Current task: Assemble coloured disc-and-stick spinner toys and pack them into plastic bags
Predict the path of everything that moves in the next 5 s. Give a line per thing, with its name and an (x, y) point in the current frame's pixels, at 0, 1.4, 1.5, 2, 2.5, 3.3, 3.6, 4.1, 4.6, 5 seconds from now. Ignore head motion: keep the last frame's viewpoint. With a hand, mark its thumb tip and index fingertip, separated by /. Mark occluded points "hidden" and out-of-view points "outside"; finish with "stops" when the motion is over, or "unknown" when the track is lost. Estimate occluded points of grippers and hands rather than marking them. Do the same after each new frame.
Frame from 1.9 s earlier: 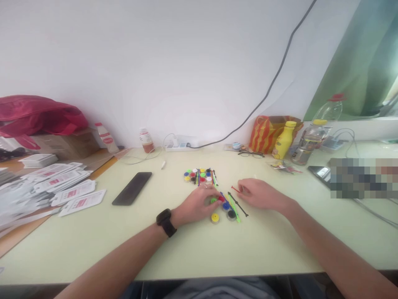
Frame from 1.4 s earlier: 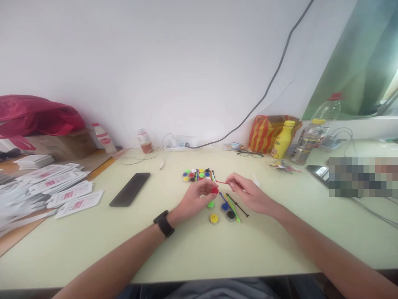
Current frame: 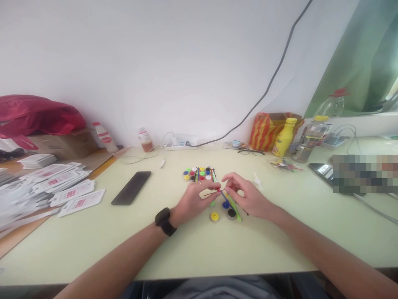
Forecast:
left hand: (220, 195)/(222, 189) (219, 187)/(217, 185) stops
right hand: (227, 188)/(223, 185) (233, 181)/(235, 198) (234, 180)/(247, 203) (224, 190)/(224, 186) (232, 182)/(240, 204) (229, 192)/(227, 171) (232, 181)/(243, 195) (224, 193)/(222, 180) (230, 182)/(245, 195) (225, 192)/(222, 186)

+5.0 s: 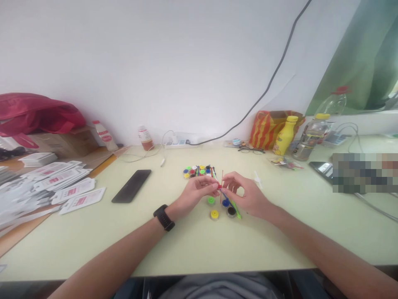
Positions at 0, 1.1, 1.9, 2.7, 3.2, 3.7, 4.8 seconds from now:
red stick: (221, 186) (221, 188) (221, 187) (220, 190) (221, 189) (221, 188) (244, 176)
left hand: (219, 186)/(219, 186) (219, 186)/(218, 186) (218, 186)/(218, 186) (219, 187)/(219, 187) (218, 185)/(219, 186) (219, 187)/(219, 186) (222, 197)/(221, 195)
right hand: (225, 190)/(222, 184) (225, 193)/(221, 176) (224, 193)/(220, 179) (223, 193)/(224, 187) (225, 189)/(229, 196) (223, 192)/(222, 185) (248, 181)/(248, 183)

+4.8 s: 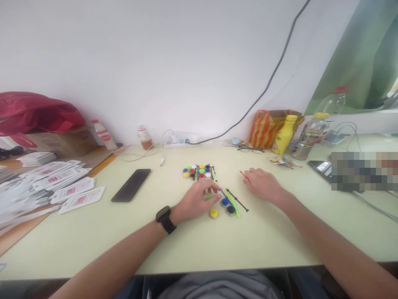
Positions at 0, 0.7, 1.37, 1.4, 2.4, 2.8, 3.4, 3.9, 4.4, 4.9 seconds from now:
blue disc: (225, 202) (225, 202) (222, 203) (222, 202) (217, 184) (219, 187) stops
blue stick: (225, 195) (223, 193) hidden hidden (224, 178) (217, 188) (216, 189) (216, 188) (216, 189) (221, 186)
black stick: (238, 200) (236, 196) (234, 192) (235, 192) (231, 191) stops
left hand: (222, 196)/(221, 194) (214, 192)/(216, 194) (227, 219)/(231, 208) (226, 217)/(230, 206) (221, 191)/(219, 184) (224, 193)/(223, 185) (221, 191)/(222, 186) stops
right hand: (247, 180)/(247, 182) (228, 200)/(229, 201) (232, 194)/(229, 198) (232, 194)/(229, 198) (230, 178)/(224, 180) (225, 185)/(220, 181) (225, 186)/(220, 183) (225, 186)/(220, 182) (225, 185)/(222, 183) (226, 184)/(223, 180)

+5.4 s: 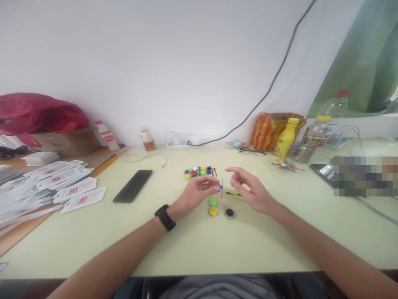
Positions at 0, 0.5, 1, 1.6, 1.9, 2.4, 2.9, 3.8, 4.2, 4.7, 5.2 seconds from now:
right hand: (232, 181)/(226, 172) (231, 181)/(231, 193) (233, 174)/(239, 190) (226, 187)/(226, 172) (232, 179)/(234, 195) (231, 183)/(242, 206) (224, 190)/(220, 183) (224, 190)/(228, 187) (228, 185)/(227, 180) (225, 188)/(225, 181) (226, 191)/(222, 187)

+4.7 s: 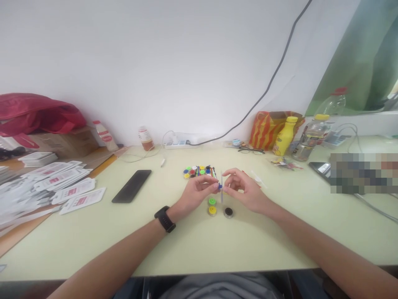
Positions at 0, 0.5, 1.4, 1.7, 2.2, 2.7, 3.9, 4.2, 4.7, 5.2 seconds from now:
blue disc: (220, 186) (221, 187) hidden hidden hidden hidden hidden (246, 178) (246, 178) hidden
blue stick: (222, 188) (220, 192) (244, 175) stops
green disc: (212, 202) (212, 202) (212, 202) (215, 199) (217, 199) (218, 200) (215, 188) (217, 188) (219, 189) (220, 188)
green stick: (239, 197) (239, 197) (239, 197) (239, 197) (231, 196) (228, 195) (226, 180) (218, 184) (216, 189) (218, 189)
left hand: (220, 187)/(219, 185) (219, 185)/(219, 184) (219, 213)/(220, 198) (219, 206)/(223, 196) (232, 224)/(229, 214) (228, 215)/(228, 197) (222, 193)/(217, 188) (223, 194)/(219, 189) (224, 193)/(224, 188) (221, 192)/(223, 188)
right hand: (223, 188)/(224, 180) (224, 190)/(220, 187) (248, 177)/(253, 181) (240, 180)/(245, 185) (239, 193)/(242, 197) (235, 198)/(240, 200) (231, 182)/(234, 186) (226, 187)/(224, 190) (224, 190)/(224, 189) (223, 192)/(219, 187)

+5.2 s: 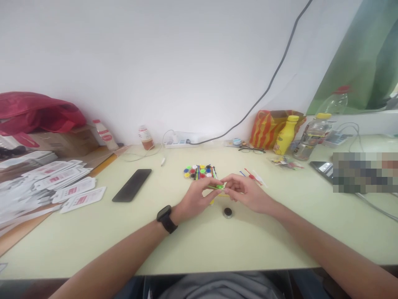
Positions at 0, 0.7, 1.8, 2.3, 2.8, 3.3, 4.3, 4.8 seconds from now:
left hand: (222, 191)/(223, 187) (222, 191)/(223, 189) (220, 186)/(217, 180) (221, 189)/(219, 182) (220, 186)/(218, 181) (220, 186)/(219, 181) (220, 187)/(220, 181) (220, 184)/(218, 179)
right hand: (223, 191)/(220, 186) (227, 184)/(224, 178) (235, 179)/(250, 197) (223, 191)/(226, 182) (235, 186)/(251, 201) (227, 186)/(228, 177) (229, 187)/(226, 178) (236, 175)/(235, 175)

